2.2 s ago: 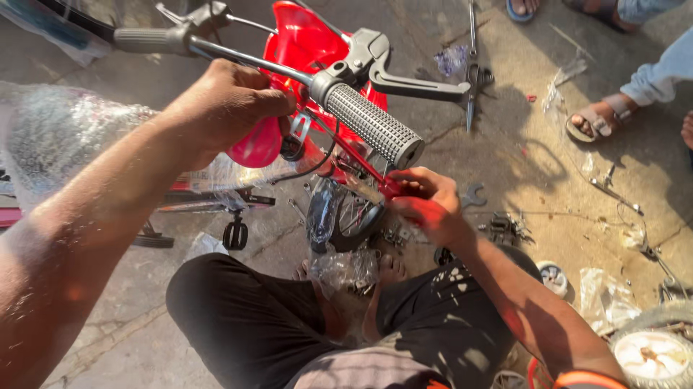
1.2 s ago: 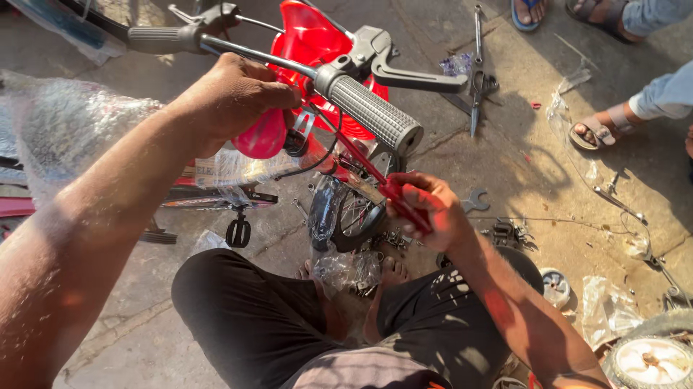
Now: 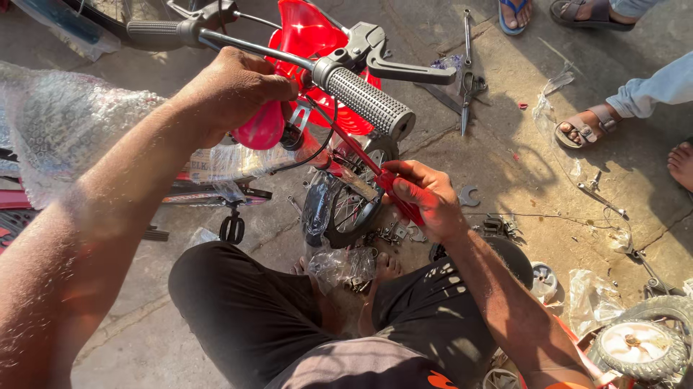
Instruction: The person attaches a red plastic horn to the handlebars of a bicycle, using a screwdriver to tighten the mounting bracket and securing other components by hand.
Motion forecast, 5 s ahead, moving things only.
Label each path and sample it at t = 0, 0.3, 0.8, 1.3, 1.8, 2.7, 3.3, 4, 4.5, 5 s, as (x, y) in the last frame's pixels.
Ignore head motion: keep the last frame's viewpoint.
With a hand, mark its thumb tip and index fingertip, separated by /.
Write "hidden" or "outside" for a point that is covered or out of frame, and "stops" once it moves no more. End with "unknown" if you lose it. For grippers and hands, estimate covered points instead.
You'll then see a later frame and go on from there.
red children's bicycle: (247, 161) (247, 161) (247, 161) (247, 161) (214, 179) (207, 143) (211, 162) (250, 140) (266, 134) (277, 140)
red horn with pink bulb: (269, 113) (272, 103) (272, 94) (236, 88) stops
red screwdriver: (379, 174) (395, 194) (516, 131) (512, 172) (388, 97) (434, 53) (339, 238) (353, 246) hidden hidden
left hand: (293, 91)/(292, 94) (288, 101)/(263, 63) (269, 143)/(242, 105) (248, 173)/(171, 121) outside outside (48, 189)/(38, 190) (135, 116)/(112, 103) (146, 94)/(127, 88) (150, 105)/(127, 95)
right hand: (403, 180)/(389, 168) (412, 193)/(402, 180) (464, 158)/(470, 140) (462, 184)/(475, 163) (337, 108)/(340, 93) (367, 79)/(360, 47) (253, 209)/(264, 217) (352, 208)/(359, 204) (297, 204)/(303, 195) (282, 188)/(290, 179)

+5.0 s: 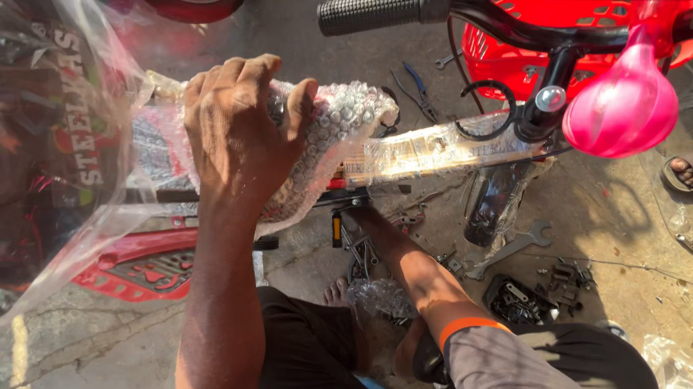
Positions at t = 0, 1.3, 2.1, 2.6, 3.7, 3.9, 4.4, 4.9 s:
red children's bicycle: (417, 153) (372, 183) (484, 186) (473, 177) (439, 157) (441, 153) (445, 161) (409, 163)
dark water bottle: hidden (416, 226) (424, 163) (462, 77) (483, 66) (495, 53) (514, 50) (558, 68)
left hand: (299, 87)/(268, 64) (419, 239)/(413, 184) (400, 199)/(379, 155) (448, 125)/(401, 94) (440, 25)/(454, 42) (454, 3)/(468, 33) (495, 49)/(498, 42) (531, 94)/(519, 45)
right hand: (332, 185)/(340, 175) outside outside outside outside outside outside outside

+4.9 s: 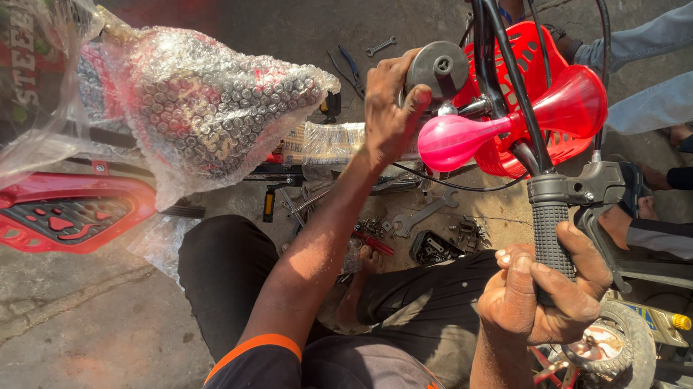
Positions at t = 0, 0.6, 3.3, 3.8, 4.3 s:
red children's bicycle: (330, 143) (331, 165) hidden hidden (393, 160)
dark water bottle: (437, 73) (368, 46) stops
large flat steel wrench: (424, 212) (424, 212) (424, 212) (399, 222) (433, 236)
left hand: (424, 93)/(420, 55) (138, 196)/(129, 179) unknown
right hand: (534, 245)/(516, 262) (543, 212)/(565, 225) (404, 233)/(406, 234) (384, 241)/(384, 242) (413, 248)/(409, 249)

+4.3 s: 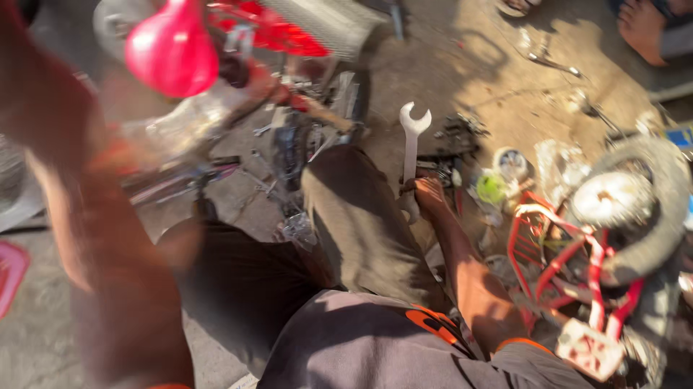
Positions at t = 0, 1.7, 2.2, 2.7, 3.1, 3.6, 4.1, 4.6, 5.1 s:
red children's bicycle: (189, 121) hidden hidden (135, 103) (140, 110) (165, 110) (177, 110) stops
large flat steel wrench: (410, 160) (207, 79) (219, 55) (202, 98) (216, 106) (208, 111) (166, 107) (244, 41) (251, 86)
right hand: (406, 180)/(403, 183) (317, 125)/(315, 109) (300, 64)/(305, 59) (292, 85)/(286, 73) (298, 96)/(295, 98) (290, 103)/(289, 113) (260, 110)/(260, 89) (295, 41)/(310, 64) (304, 75)/(315, 101)

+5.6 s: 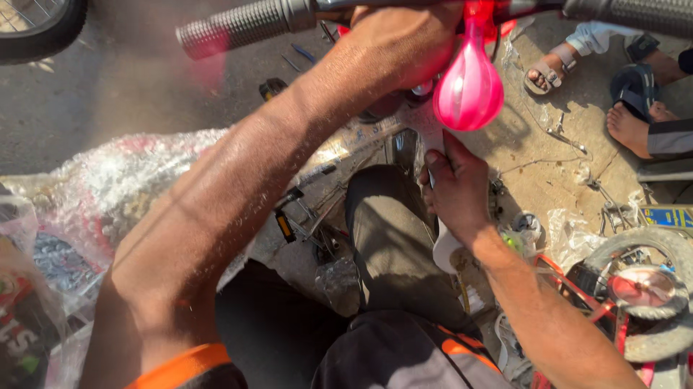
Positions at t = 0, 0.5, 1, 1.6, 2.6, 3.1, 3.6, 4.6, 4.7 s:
red children's bicycle: (336, 149) (329, 160) (337, 144) (325, 165) (334, 178) (386, 221) (410, 239) (472, 284) (419, 263)
dark water bottle: (379, 108) (379, 108) (379, 108) (379, 108) (389, 126) (393, 272) (403, 284) (399, 309) (393, 316)
large flat steel wrench: (436, 184) (521, 137) (522, 128) (485, 173) (425, 240) stops
left hand: (451, 35)/(454, 20) (448, 35)/(441, 33) (434, 34)/(438, 36) (440, 28)/(439, 29) (432, 30)/(421, 13) (460, 68)/(459, 66) unknown
right hand: (432, 157)/(432, 127) (487, 113)/(488, 131) (480, 113)/(492, 128) (449, 135)/(456, 141) (337, 128)/(384, 105) (384, 264)/(408, 236) (383, 295)/(378, 257) (395, 311)/(378, 278) (392, 321)/(374, 286)

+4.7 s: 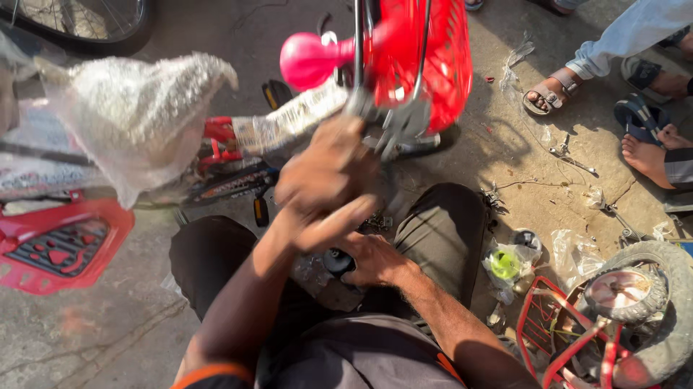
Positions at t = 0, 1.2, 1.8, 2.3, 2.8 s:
red children's bicycle: (281, 124) (267, 100) (301, 83) stops
dark water bottle: (338, 263) outside (348, 4) (351, 13) (351, 18)
left hand: (380, 194)/(361, 195) (312, 18)/(340, 15) (345, 18)/outside (341, 17)/outside (372, 21)/outside
right hand: (343, 275)/(329, 240) outside unknown

